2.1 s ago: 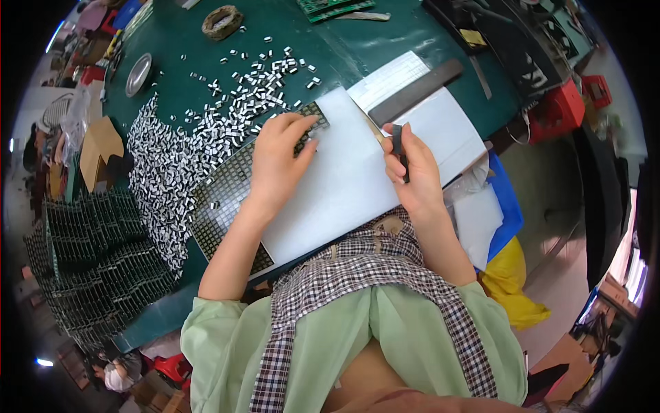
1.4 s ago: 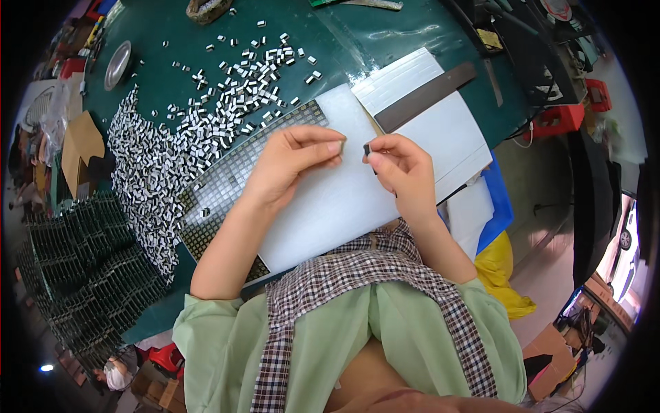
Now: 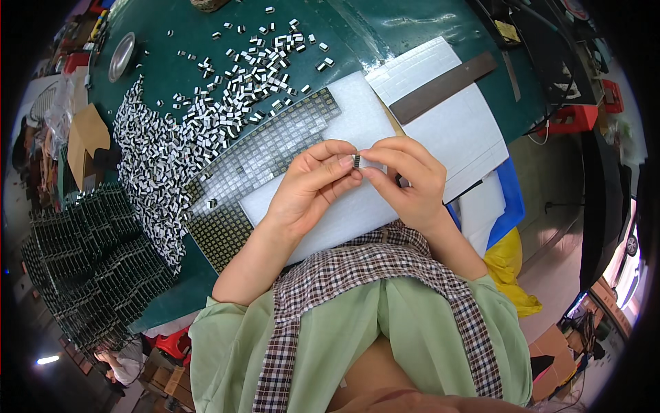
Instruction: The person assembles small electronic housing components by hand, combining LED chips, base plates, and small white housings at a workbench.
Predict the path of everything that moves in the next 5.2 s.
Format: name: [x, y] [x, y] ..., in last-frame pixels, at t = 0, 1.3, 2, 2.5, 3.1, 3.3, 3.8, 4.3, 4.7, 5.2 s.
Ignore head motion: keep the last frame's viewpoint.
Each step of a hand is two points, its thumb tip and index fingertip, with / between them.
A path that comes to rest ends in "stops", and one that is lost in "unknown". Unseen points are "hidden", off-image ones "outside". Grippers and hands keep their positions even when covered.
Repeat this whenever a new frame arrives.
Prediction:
black foam adhesive strip with white backing: hidden [389, 161] [392, 174] [394, 174] [391, 182] [395, 161] [396, 160] [396, 175] stops
small circuit chip: hidden hidden [359, 166] [363, 168] [361, 171] [316, 137] hidden hidden hidden hidden
left hand: [343, 158]/[352, 149] [323, 142]/[322, 138] [350, 165]/[356, 155] [355, 168]/[361, 158] [356, 175]/[361, 160] [312, 146]/[314, 126] [313, 131]/[316, 118] [352, 162]/[361, 154] [359, 165]/[365, 157] [365, 171]/[369, 160]

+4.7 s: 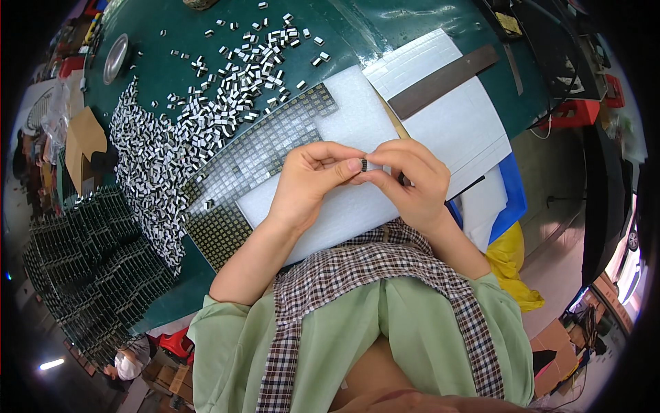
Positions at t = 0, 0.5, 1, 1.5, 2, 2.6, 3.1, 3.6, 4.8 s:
black foam adhesive strip with white backing: [396, 173] [394, 169] [392, 165] [400, 153] [398, 162] [395, 174] [399, 153] [403, 169] [400, 154]
small circuit chip: hidden hidden hidden [326, 108] [367, 160] [362, 165] hidden hidden hidden
small circuit chip: hidden hidden hidden hidden hidden hidden hidden [376, 162] [282, 74]
left hand: [357, 163]/[363, 154] [363, 169]/[367, 157] [339, 161]/[347, 148] [320, 119]/[322, 99] [358, 162]/[366, 150] [358, 166]/[361, 155] [328, 119]/[326, 116] [366, 161]/[376, 153] [298, 115]/[296, 91]
right hand: [365, 173]/[374, 158] [367, 176]/[375, 164] [372, 177]/[371, 158] [380, 157]/[384, 142] unknown

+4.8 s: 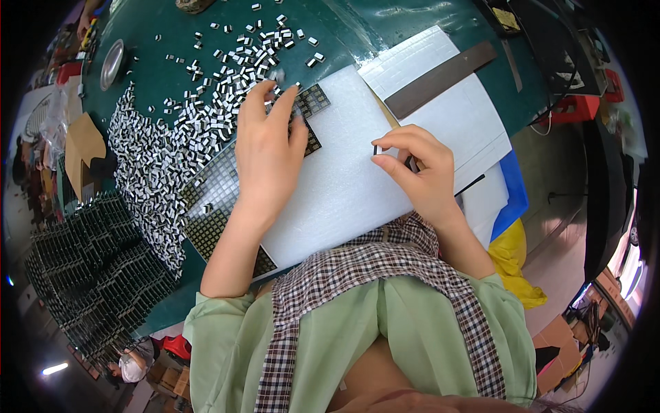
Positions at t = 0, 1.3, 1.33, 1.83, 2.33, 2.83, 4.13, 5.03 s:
black foam adhesive strip with white backing: [398, 155] [397, 170] [397, 170] [391, 143] [383, 148] [383, 155] [382, 160] [393, 147]
left hand: [294, 117]/[291, 93] [359, 160]/[365, 140] [359, 160]/[365, 139] [360, 162]/[357, 111] [360, 160]/[363, 115] [345, 166]/[369, 116] [339, 168]/[365, 118] [315, 120]/[315, 102]
right hand: [375, 162]/[378, 145] [371, 170]/[372, 152] [371, 171]/[371, 152] [412, 137]/[387, 109] [386, 169]/[380, 134] [382, 163]/[379, 144] [380, 171]/[377, 147] [382, 158]/[388, 140]

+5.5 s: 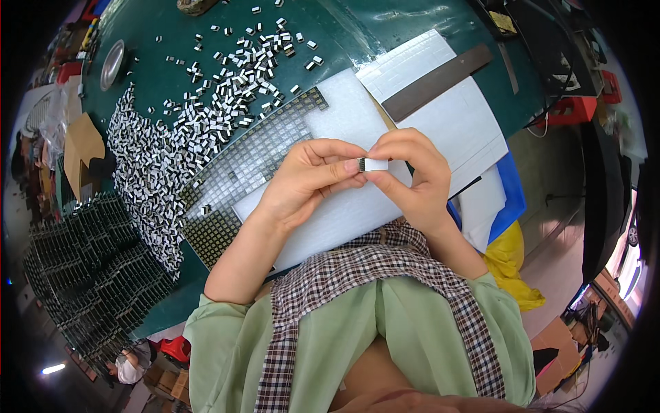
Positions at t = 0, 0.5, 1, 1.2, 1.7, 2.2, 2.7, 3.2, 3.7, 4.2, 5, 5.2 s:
black foam adhesive strip with white backing: [377, 164] [371, 163] [385, 150] [390, 149] [382, 156] [379, 155] [381, 149] [384, 152] [380, 155] [383, 145] [377, 155] [378, 157]
left hand: [350, 160]/[361, 150] [353, 162]/[358, 152] [320, 125]/[321, 115] [322, 122]/[321, 114] [361, 149]/[368, 142] [365, 152]/[367, 147] [314, 117]/[320, 97] [361, 145]/[367, 138] [369, 153]/[373, 141] [316, 124]/[315, 101] [358, 146]/[371, 150] [360, 147]/[373, 152]
right hand: [371, 171]/[374, 153] [369, 167]/[370, 154] [374, 161]/[380, 142] [379, 157]/[385, 139] [376, 163]/[380, 145] [376, 162]/[378, 145] [372, 159]/[380, 140] [376, 158]/[387, 142] [375, 162]/[381, 145] [379, 157]/[382, 141] [374, 163]/[378, 143] [374, 165]/[376, 145]

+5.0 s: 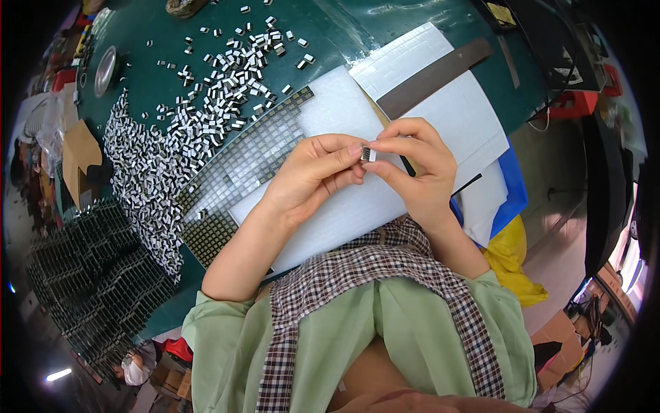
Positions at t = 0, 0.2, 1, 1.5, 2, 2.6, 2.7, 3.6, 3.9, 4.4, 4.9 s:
black foam adhesive strip with white backing: [373, 156] [374, 157] [374, 153] [389, 130] [368, 149] [371, 174] [373, 190] [371, 140] [359, 154] [361, 160] [361, 162]
small circuit chip: [365, 154] [367, 155] [368, 152] [274, 95] hidden hidden hidden hidden hidden hidden hidden
left hand: [354, 147]/[367, 150] [356, 148]/[370, 152] [358, 144]/[372, 153] [283, 108]/[279, 87] [363, 160]/[362, 142] [368, 186]/[364, 166] [373, 201]/[367, 179] [299, 120]/[299, 111] [338, 152]/[345, 141] [345, 158]/[351, 147] [350, 162]/[354, 150]
right hand: [371, 164]/[374, 144] [371, 166]/[372, 145] [373, 158]/[374, 142] [377, 159]/[377, 112] [395, 179]/[390, 96] [379, 177]/[374, 162] [381, 190]/[375, 172] [373, 148]/[371, 135] [367, 161]/[368, 143] [364, 167]/[364, 150] [364, 168]/[366, 152]

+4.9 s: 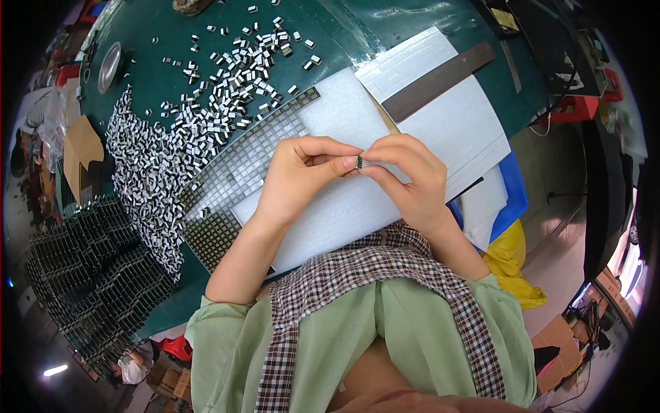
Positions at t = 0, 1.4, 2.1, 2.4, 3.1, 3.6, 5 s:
black foam adhesive strip with white backing: [364, 163] [379, 163] hidden hidden hidden hidden hidden
black foam adhesive strip with white backing: [468, 187] [468, 187] [457, 184] [454, 183] [454, 178] [439, 209] [400, 142]
small circuit chip: [359, 162] [283, 122] hidden hidden hidden hidden hidden
left hand: [353, 163]/[357, 151] [360, 156]/[372, 152] [270, 92]/[278, 68] [431, 178]/[463, 166] unknown
right hand: [367, 169]/[370, 153] [376, 167]/[386, 145] [445, 194]/[445, 189] [477, 181]/[461, 175] [480, 175]/[462, 158] [470, 168]/[437, 170] [401, 115]/[382, 122]

